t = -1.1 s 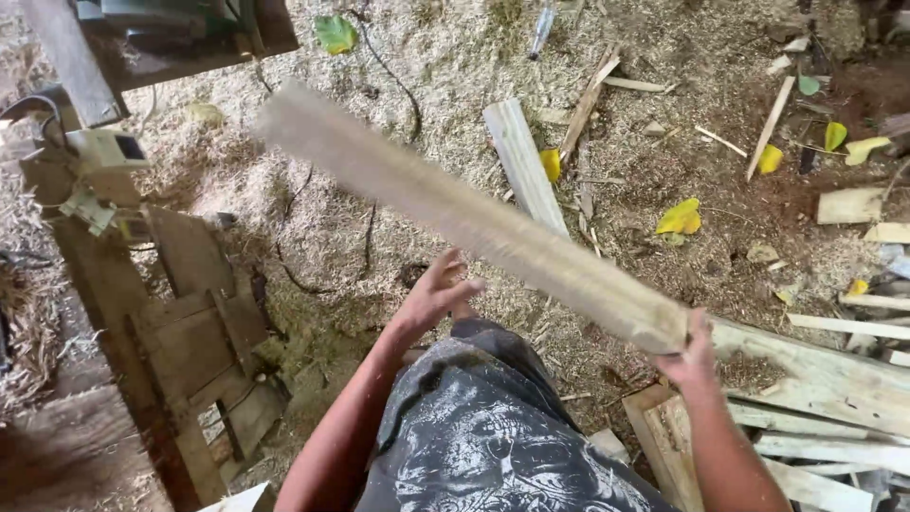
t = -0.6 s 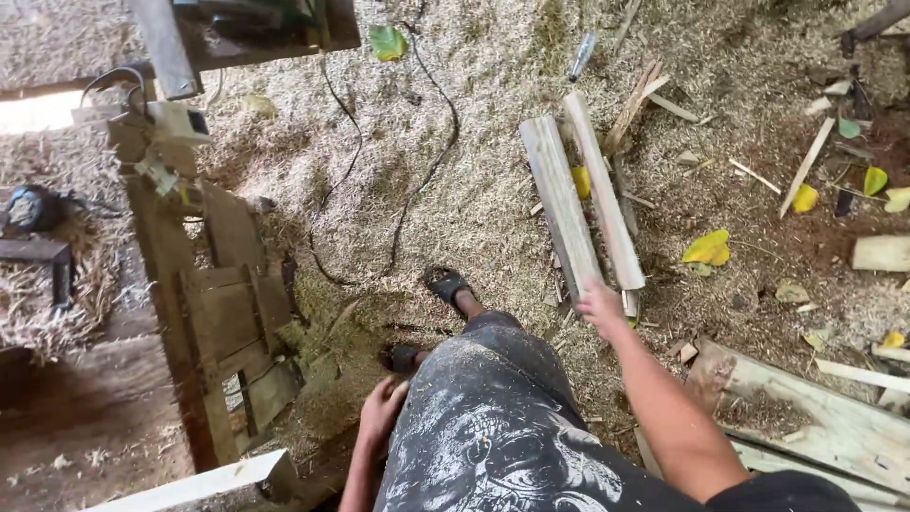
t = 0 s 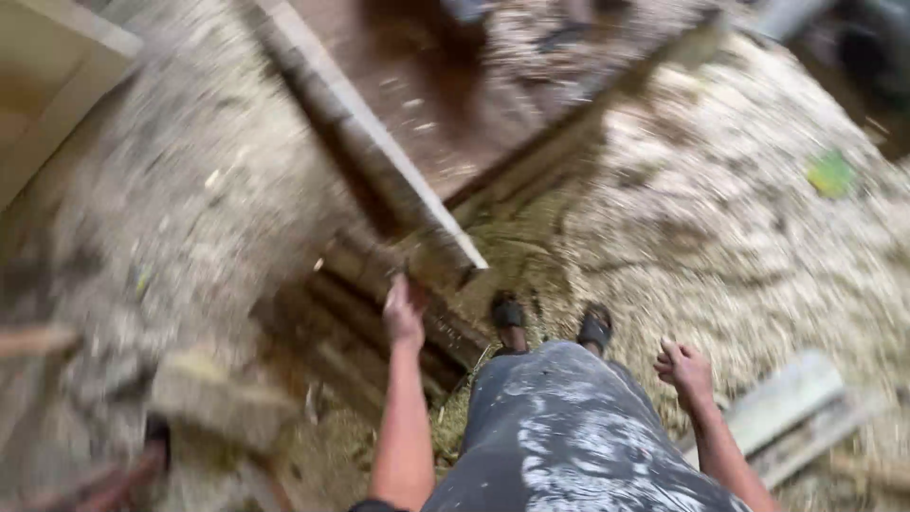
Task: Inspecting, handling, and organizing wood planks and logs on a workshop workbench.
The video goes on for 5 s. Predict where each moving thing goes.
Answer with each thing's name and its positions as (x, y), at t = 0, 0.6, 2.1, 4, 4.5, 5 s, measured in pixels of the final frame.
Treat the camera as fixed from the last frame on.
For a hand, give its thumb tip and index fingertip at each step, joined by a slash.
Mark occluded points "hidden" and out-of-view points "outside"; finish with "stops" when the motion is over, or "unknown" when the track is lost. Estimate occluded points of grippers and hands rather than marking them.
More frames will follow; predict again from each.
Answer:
pale wooden plank with dark edge: (367, 135) (355, 181) (753, 410) outside outside hidden
left hand: (396, 281)/(406, 276) (455, 283)/(445, 274) (705, 369)/(720, 346) unknown
right hand: (658, 337)/(656, 349) (528, 293)/(522, 299) outside (662, 190)/(697, 172) (660, 140)/(702, 113) (716, 135)/(715, 141)

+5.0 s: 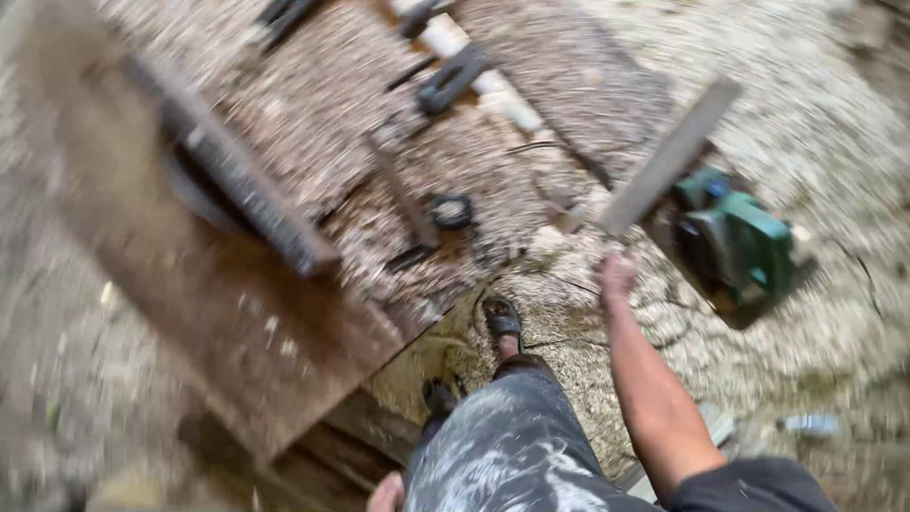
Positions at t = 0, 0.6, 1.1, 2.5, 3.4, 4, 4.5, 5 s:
metal try square: (405, 203) (405, 203) (415, 187) (569, 84) stops
black tape measure: (451, 212) (451, 212) (451, 212) (423, 219) (418, 346) (491, 266) (583, 95) (559, 114)
right hand: (606, 247)/(608, 246) (477, 237)/(478, 237) (424, 264)/(408, 254) (418, 237)/(416, 195) (436, 311)/(436, 320) (506, 237)/(508, 216) (573, 109)/(611, 77) (552, 193)/(573, 188)

